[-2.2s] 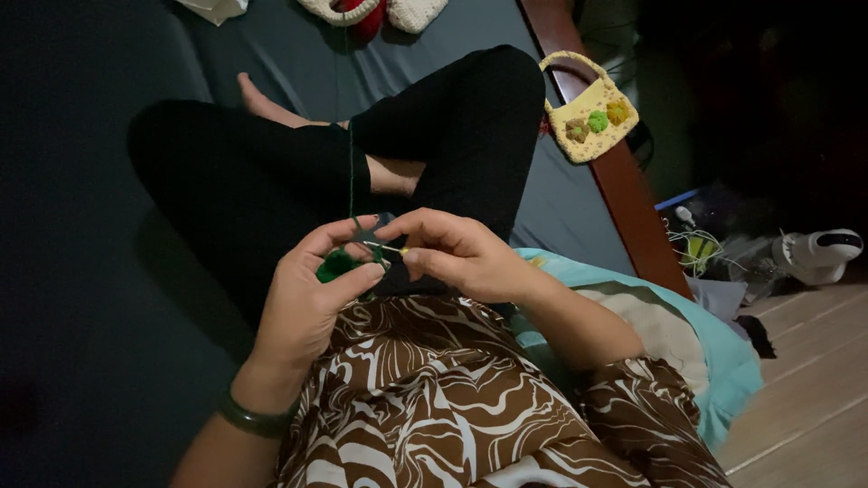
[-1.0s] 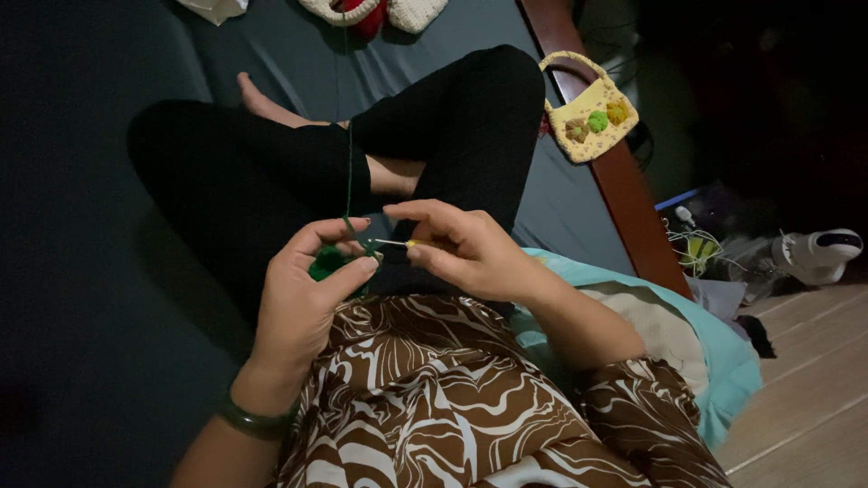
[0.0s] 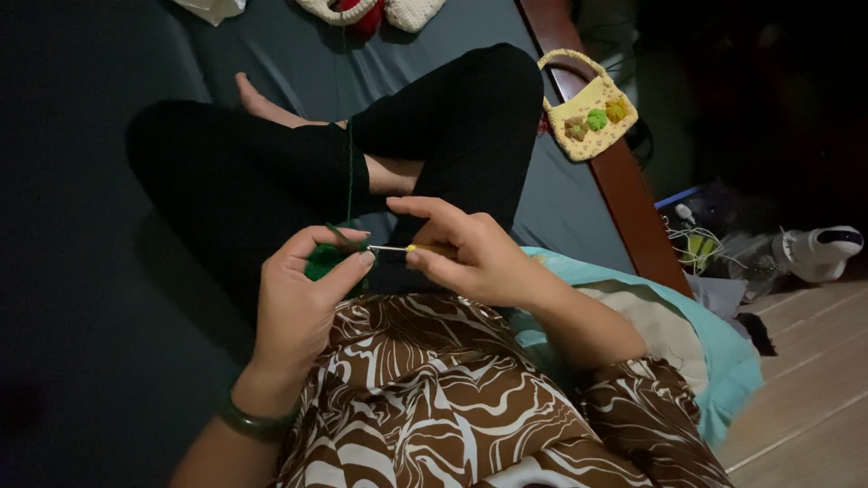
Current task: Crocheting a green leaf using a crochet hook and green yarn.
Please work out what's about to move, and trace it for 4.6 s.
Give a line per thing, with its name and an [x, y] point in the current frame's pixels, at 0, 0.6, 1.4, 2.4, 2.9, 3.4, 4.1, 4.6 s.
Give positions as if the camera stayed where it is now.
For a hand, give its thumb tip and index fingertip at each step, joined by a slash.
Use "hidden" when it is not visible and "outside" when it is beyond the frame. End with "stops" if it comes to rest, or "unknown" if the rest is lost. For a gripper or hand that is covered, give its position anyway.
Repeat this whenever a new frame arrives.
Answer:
green crocheted yarn leaf: [330, 262] [335, 265] [348, 264] [351, 267] [352, 269] [348, 277] [345, 285] [341, 288]
left hand: [373, 256]/[362, 235] [375, 255]/[366, 239] [362, 234]/[359, 227] [350, 230]/[363, 235] [370, 244]/[357, 203] [374, 260]/[302, 184] [368, 271]/[313, 185] [365, 276]/[324, 188]

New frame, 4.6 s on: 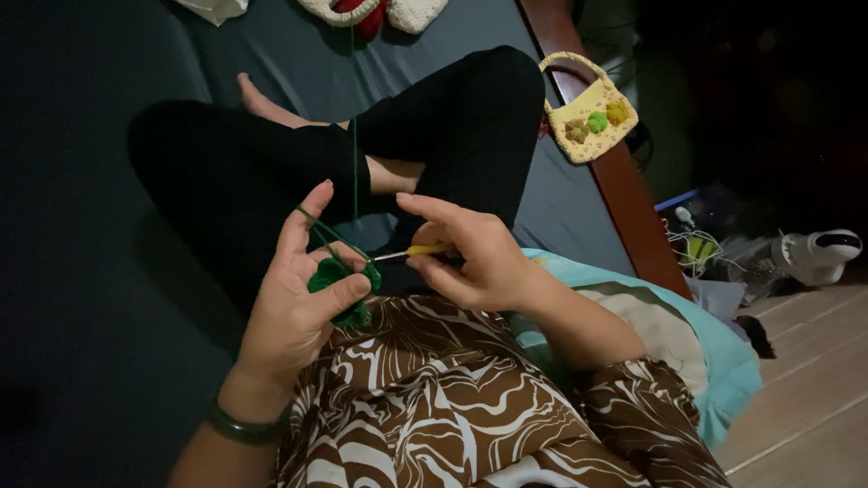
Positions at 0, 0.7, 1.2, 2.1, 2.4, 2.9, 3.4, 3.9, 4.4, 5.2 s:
crochet hook with yellow handle: [414, 251] [418, 255] [417, 263] [402, 258] [394, 258] [399, 243] [408, 238] [406, 243] [404, 249] [397, 241]
green crocheted yarn leaf: [343, 287] [340, 282] [345, 280] [347, 270] [351, 264] [345, 262] [330, 262] [316, 250] [316, 249] [340, 255]
left hand: [368, 275]/[327, 187] [360, 274]/[340, 191] [372, 273]/[348, 193] [365, 263]/[341, 185] [359, 248]/[344, 190] [372, 255]/[299, 179] [370, 256]/[299, 177] [348, 257]/[313, 186] [348, 258]/[323, 189] [370, 262]/[312, 186]
right hand: [415, 259]/[405, 197] [426, 263]/[399, 206] [418, 262]/[387, 223] [403, 258]/[373, 250] [395, 248]/[378, 235] [399, 246]/[390, 205] [405, 245]/[404, 198] [402, 251]/[401, 202] [403, 255]/[391, 206] [402, 241]/[381, 210]

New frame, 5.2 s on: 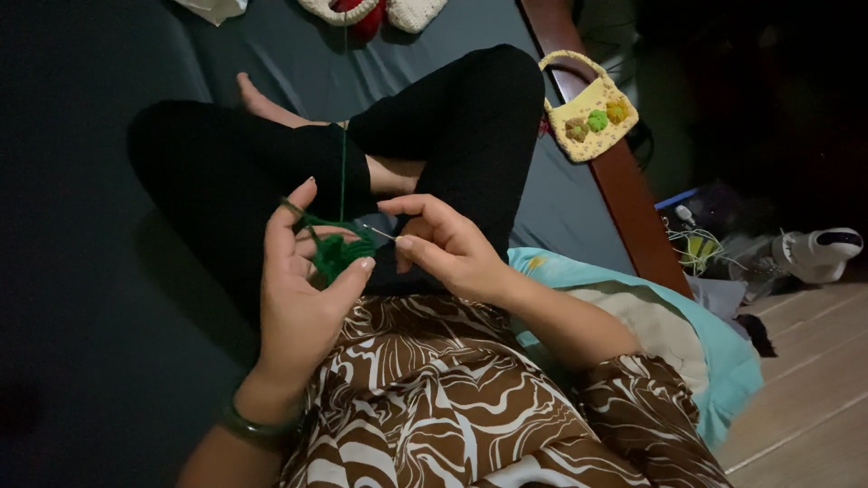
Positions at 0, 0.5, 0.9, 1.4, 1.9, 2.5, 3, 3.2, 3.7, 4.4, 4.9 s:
green crocheted yarn leaf: [340, 255] [342, 255] [337, 254] [351, 260] [353, 260] [351, 258] [350, 259] [349, 259] [336, 259] [339, 251] [323, 255]
left hand: [370, 261]/[312, 185] [372, 261]/[316, 185] [373, 252]/[323, 184] [378, 257]/[320, 179] [381, 260]/[324, 180] [379, 261]/[327, 184] [379, 262]/[327, 185] [378, 261]/[328, 185] [369, 253]/[315, 180] [371, 238]/[284, 165] [362, 246]/[287, 174]
right hand: [402, 240]/[381, 209] [402, 239]/[381, 211] [401, 240]/[382, 212] [403, 240]/[379, 214] [404, 241]/[374, 221] [401, 242]/[371, 221] [400, 243]/[372, 222] [401, 242]/[370, 223] [401, 250]/[374, 236] [403, 243]/[389, 206] [401, 247]/[399, 198]

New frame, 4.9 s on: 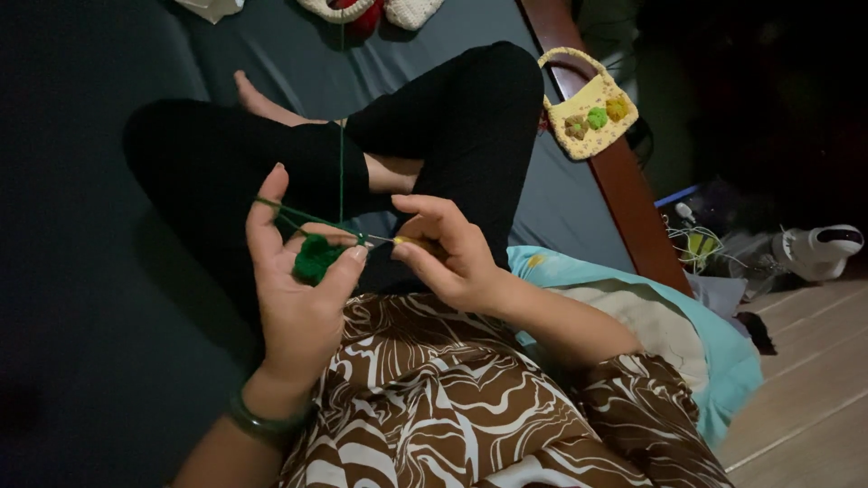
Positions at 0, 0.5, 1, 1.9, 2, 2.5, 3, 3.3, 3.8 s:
green crocheted yarn leaf: [320, 258] [308, 252] [340, 264] [389, 263] [389, 269] [371, 256] [377, 266] [378, 275] [377, 291]
left hand: [360, 249]/[283, 176] [343, 251]/[299, 180] [374, 257]/[323, 189] [378, 262]/[330, 202] [372, 252]/[319, 194] [385, 257]/[315, 190] [383, 256]/[300, 187] [374, 255]/[301, 186] [364, 266]/[315, 199]
right hand: [399, 249]/[396, 200] [397, 255]/[392, 204] [402, 247]/[368, 228] [404, 232]/[392, 221] [399, 233]/[385, 223] [395, 246]/[380, 228] [397, 240]/[382, 228] [394, 245]/[375, 230] [396, 253]/[368, 237]

